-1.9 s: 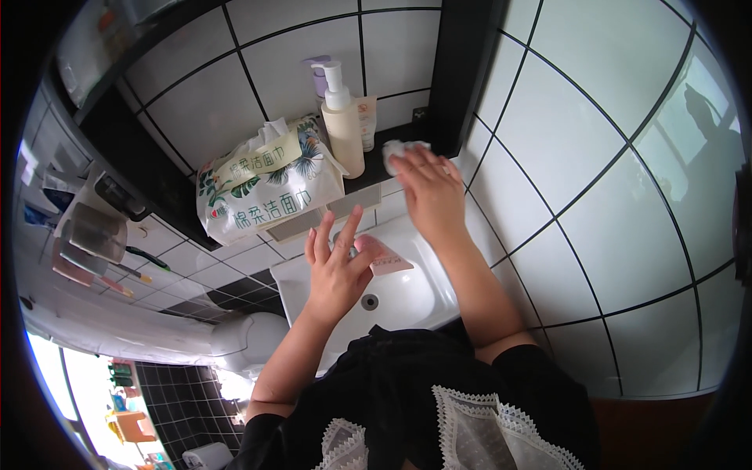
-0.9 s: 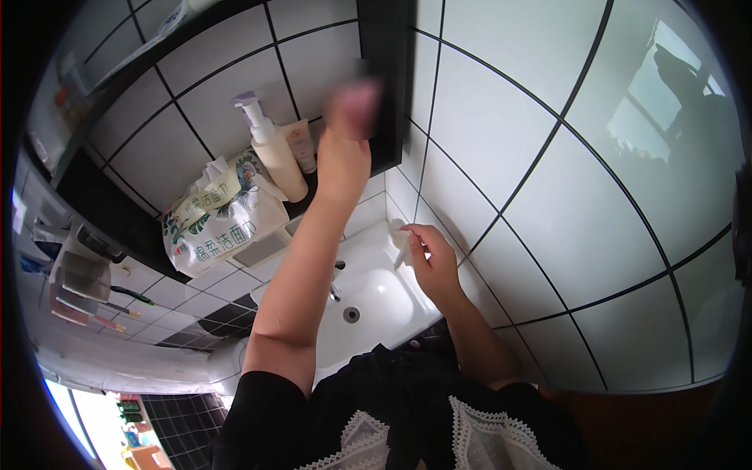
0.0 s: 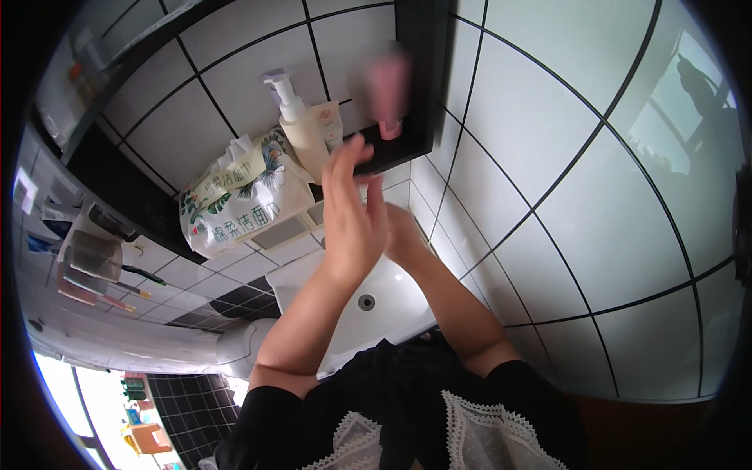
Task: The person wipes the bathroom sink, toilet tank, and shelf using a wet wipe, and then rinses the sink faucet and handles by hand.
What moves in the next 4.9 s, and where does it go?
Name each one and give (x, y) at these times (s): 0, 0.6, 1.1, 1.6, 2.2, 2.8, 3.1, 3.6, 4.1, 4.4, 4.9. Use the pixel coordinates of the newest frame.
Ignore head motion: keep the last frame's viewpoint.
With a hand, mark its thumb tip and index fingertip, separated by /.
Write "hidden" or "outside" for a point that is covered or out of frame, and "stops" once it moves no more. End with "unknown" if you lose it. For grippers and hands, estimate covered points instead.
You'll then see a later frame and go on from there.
white wipe: (398, 194) (381, 169) (366, 286) (367, 181) (360, 181) (354, 196) (407, 183) (382, 178) (412, 173) (370, 192) (387, 202)
left hand: (371, 180)/(356, 139) (315, 299)/(314, 290) (326, 296)/(327, 292) (332, 284)/(334, 275) (361, 201)/(364, 192) (364, 210)/(373, 206) (390, 207)/(397, 203) (390, 201)/(397, 197) (396, 201)/(400, 197) (353, 223)/(357, 219) (368, 230)/(372, 225)
right hand: (369, 226)/(355, 216) (389, 183)/(376, 166) (369, 278)/(360, 282) (370, 191)/(375, 163) (372, 190)/(356, 176) (363, 202)/(338, 189) (418, 186)/(401, 163) (395, 186)/(375, 160) (412, 176)/(423, 141) (362, 205)/(377, 170) (407, 194)/(398, 181)

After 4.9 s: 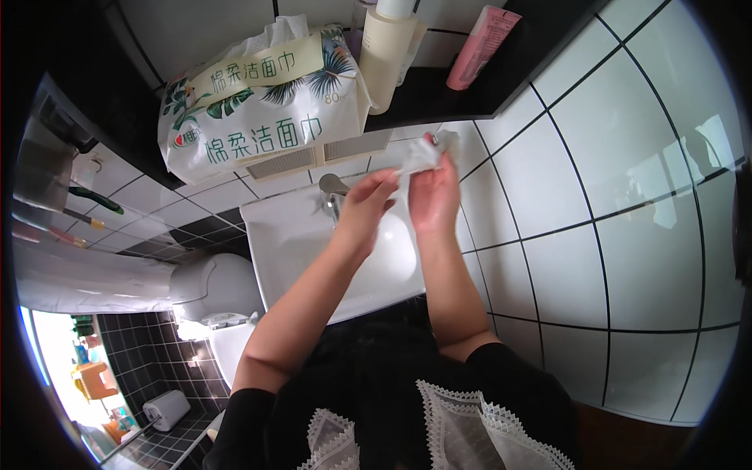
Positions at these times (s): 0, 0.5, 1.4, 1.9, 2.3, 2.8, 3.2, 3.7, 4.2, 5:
white wipe: (421, 155) (397, 142) (280, 264) (344, 256) (351, 253) (346, 256) (357, 254) (347, 254) (348, 252) (339, 256)
left hand: (391, 181)/(395, 175) (364, 166)/(369, 165) (266, 252)/(289, 249) (344, 254)/(338, 247) (348, 254)/(343, 240) (339, 264)/(340, 248) (344, 247)/(350, 251) (336, 242)/(341, 244) (336, 245)/(345, 249) (325, 242)/(339, 247)
right hand: (446, 153)/(437, 136) (447, 139)/(432, 124) (281, 266)/(275, 261) (375, 188)/(359, 201) (369, 219)/(363, 225) (355, 251)/(349, 248) (366, 243)/(358, 242) (358, 240)/(351, 253) (348, 254)/(344, 247) (332, 253)/(329, 249)

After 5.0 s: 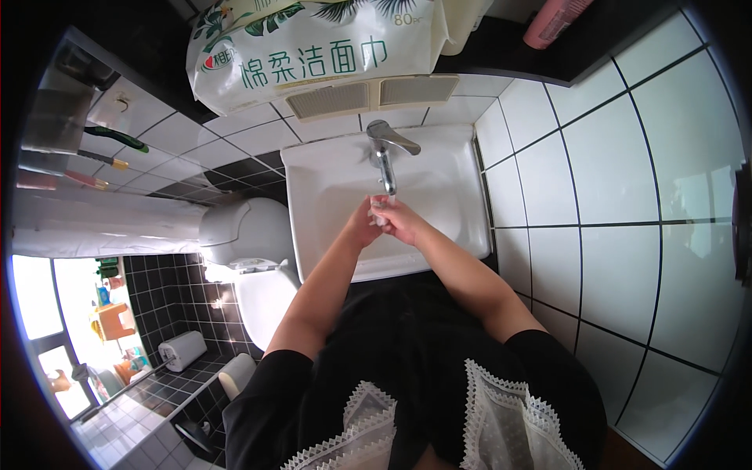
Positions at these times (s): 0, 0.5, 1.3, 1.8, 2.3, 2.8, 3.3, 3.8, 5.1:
white wipe: (380, 211) (403, 215) (378, 208) (395, 220) (385, 219) (388, 222) (402, 225) (378, 215) (394, 228)
left hand: (366, 195)/(381, 201) (398, 198)/(406, 206) (377, 196)/(393, 205) (385, 200)/(400, 205) (369, 205)/(374, 206) (379, 197)/(394, 204) (395, 200)/(407, 205) (352, 210)/(351, 210) (379, 199)/(406, 207)
right hand: (373, 207)/(370, 202) (404, 192)/(405, 188) (372, 212)/(373, 208) (395, 197)/(398, 206) (400, 233)/(407, 224) (382, 210)/(379, 211) (391, 197)/(401, 204) (393, 201)/(389, 201) (411, 201)/(385, 209)

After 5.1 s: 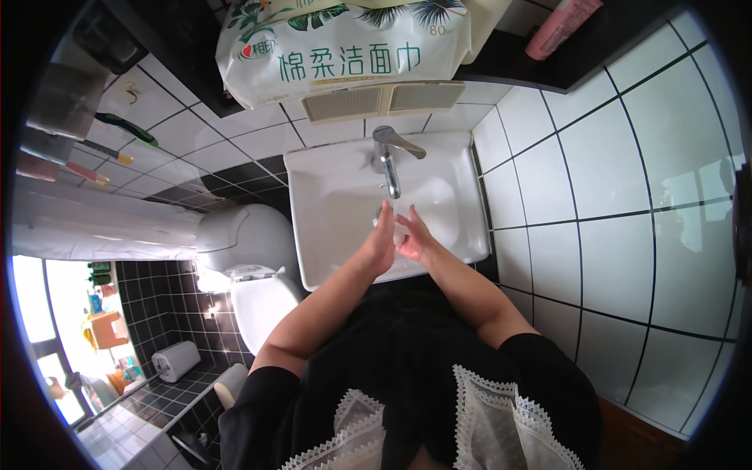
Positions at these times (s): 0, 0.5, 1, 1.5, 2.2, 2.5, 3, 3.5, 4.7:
white wipe: (397, 231) (402, 213) (419, 192) (424, 183) (432, 170) stops
white wipe: hidden hidden hidden hidden outside outside outside (354, 251) (398, 220)
left hand: (383, 202)/(408, 211) (364, 209)/(370, 209) (353, 213)/(359, 212) (356, 210)/(361, 209) (353, 219)/(360, 201) (355, 192)/(379, 171) (345, 83)/(344, 50) (343, 216)/(362, 197) (378, 197)/(403, 207)
right hand: (411, 206)/(386, 214) (396, 204)/(399, 207) (427, 164)/(426, 196) (431, 172)/(433, 197) (418, 194)/(416, 185) (420, 98)/(423, 75) unknown

